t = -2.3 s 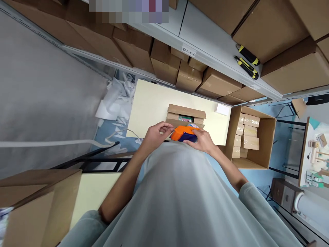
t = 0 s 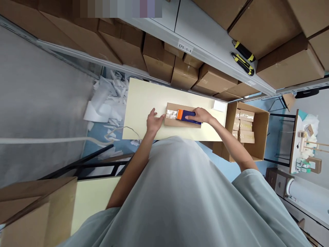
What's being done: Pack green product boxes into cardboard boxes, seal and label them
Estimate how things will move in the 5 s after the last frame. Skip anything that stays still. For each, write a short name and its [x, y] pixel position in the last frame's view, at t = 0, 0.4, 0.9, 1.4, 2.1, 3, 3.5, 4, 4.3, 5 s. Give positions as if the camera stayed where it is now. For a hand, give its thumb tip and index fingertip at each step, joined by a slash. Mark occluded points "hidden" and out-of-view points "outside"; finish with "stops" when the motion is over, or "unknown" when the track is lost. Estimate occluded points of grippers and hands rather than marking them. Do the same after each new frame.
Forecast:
orange and blue tape dispenser: [188, 117] [188, 117] [188, 118] [218, 120] hidden [220, 55] [209, 38] [211, 41] stops
left hand: [165, 115]/[158, 108] [179, 125]/[166, 110] [186, 127]/[172, 107] [186, 126]/[170, 107] [187, 124]/[173, 107] [218, 66]/[220, 66] [200, 66]/[203, 66] [168, 118]/[168, 117] [185, 114]/[178, 103] [175, 109]/[169, 106]
right hand: [183, 118]/[194, 120] [184, 119]/[193, 120] [186, 122]/[192, 118] [217, 123]/[221, 124] unknown

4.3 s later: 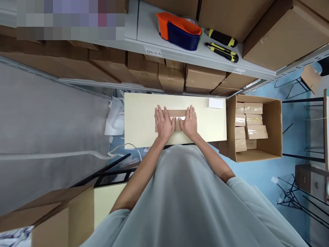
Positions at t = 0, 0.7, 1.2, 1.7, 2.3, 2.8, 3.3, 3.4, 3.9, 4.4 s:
left hand: [174, 117]/[165, 108] [164, 114]/[161, 112] [160, 121]/[157, 118] [160, 124]/[156, 117] [161, 136]/[161, 132] [160, 130]/[158, 126] [166, 127]/[162, 125] [169, 126]/[161, 122] [212, 112]/[213, 105] [214, 109]/[215, 108]
right hand: [181, 118]/[188, 108] [184, 114]/[196, 106] [193, 117]/[197, 114] [194, 118]/[196, 115] [189, 135]/[193, 134] [190, 132]/[191, 133] [194, 129]/[195, 129] [198, 126]/[198, 126] [218, 110]/[217, 104] [219, 108]/[216, 108]

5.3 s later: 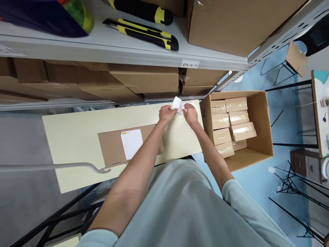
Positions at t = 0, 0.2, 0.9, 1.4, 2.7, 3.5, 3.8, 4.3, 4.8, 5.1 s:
white label with yellow mark: [177, 105] [172, 107] [165, 106] [164, 107] [95, 178] [36, 212] outside outside [82, 245] [98, 239]
left hand: [177, 110]/[174, 111] [169, 113]/[167, 113] [159, 111]/[158, 115] [158, 112]/[155, 117] [78, 173]/[94, 164] outside/[36, 183] outside outside [42, 240]/[54, 231] [61, 233]/[70, 224]
right hand: [183, 109]/[182, 106] [179, 113]/[178, 112] [178, 114]/[178, 112] [177, 114]/[178, 111] [146, 130]/[148, 133] [43, 208]/[101, 195] [16, 235]/[86, 214] outside/[94, 228] [91, 236]/[134, 208] [105, 231]/[141, 205]

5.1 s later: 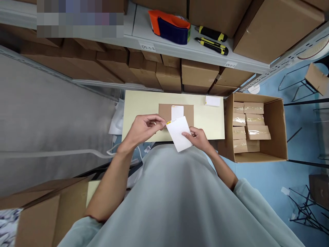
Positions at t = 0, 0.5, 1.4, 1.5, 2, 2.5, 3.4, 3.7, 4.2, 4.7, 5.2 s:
white label with yellow mark: [179, 134] [181, 133] [180, 124] [179, 123] [175, 124] [167, 122] [111, 102] [114, 108] [144, 112] [183, 119] [179, 123]
label backing paper: hidden hidden hidden hidden hidden hidden [96, 105] [55, 80] hidden hidden hidden
left hand: [167, 123]/[165, 127] [169, 123]/[166, 126] [180, 127]/[176, 129] [181, 127]/[176, 130] [174, 126]/[170, 128] [166, 124]/[164, 124] [76, 103]/[77, 104] [50, 92]/[44, 92] [127, 108]/[128, 108] [178, 124]/[177, 125] [176, 122]/[173, 125]
right hand: [182, 132]/[190, 137] [184, 132]/[192, 138] [176, 129]/[178, 130] [174, 129]/[178, 130] [176, 126]/[178, 130] [165, 122]/[169, 126] [120, 103]/[127, 109] [119, 104]/[128, 110] [148, 112]/[155, 118] [183, 118]/[184, 123] [186, 122]/[189, 125]

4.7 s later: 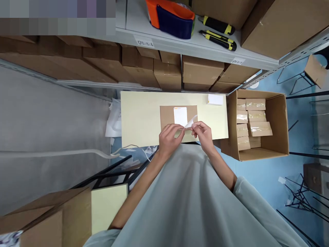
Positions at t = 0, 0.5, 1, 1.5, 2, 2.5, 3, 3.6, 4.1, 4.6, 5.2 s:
white label with yellow mark: [190, 123] [187, 127] [187, 127] [183, 128] [181, 119] stops
left hand: [185, 129]/[184, 130] [183, 128]/[179, 129] [180, 128]/[174, 122] [178, 128]/[174, 130] [176, 118]/[175, 121] [174, 118]/[174, 120] [175, 118]/[175, 119] [179, 117]/[175, 121] [175, 109]/[172, 118] [179, 129]/[174, 122] [174, 116]/[171, 117]
right hand: [192, 124]/[192, 128] [194, 126]/[196, 128] [191, 130]/[193, 132] [189, 128]/[191, 130] [187, 117]/[188, 120] [187, 116]/[187, 120] [186, 116]/[188, 119] [185, 116]/[188, 118] [185, 108]/[189, 115] [187, 128]/[188, 121] [185, 116]/[188, 119]

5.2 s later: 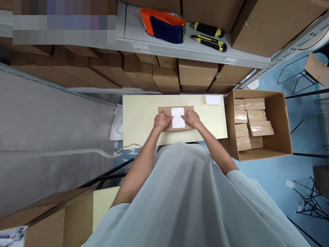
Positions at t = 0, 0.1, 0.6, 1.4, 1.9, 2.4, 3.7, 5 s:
orange and blue tape dispenser: [163, 25] [163, 25] [163, 25] [163, 25] [163, 25] [163, 25] [158, 27] [152, 124]
small cardboard box: [176, 119] [176, 119] [176, 119] [177, 119] [175, 119] [158, 118] [126, 119] [126, 119]
white label with yellow mark: [178, 118] [178, 118] [178, 118] [178, 118] [176, 118] [159, 117] [142, 116] [142, 116]
left hand: [172, 117]/[169, 117] [171, 114]/[169, 117] [174, 122]/[170, 119] [161, 130]/[157, 125] [161, 131]/[160, 124] [143, 131]/[142, 124] [124, 21]/[128, 18] [149, 133]/[151, 129]
right hand: [182, 116]/[185, 119] [181, 114]/[185, 118] [183, 119]/[185, 120] [192, 128]/[195, 122] [191, 128]/[189, 122] unknown

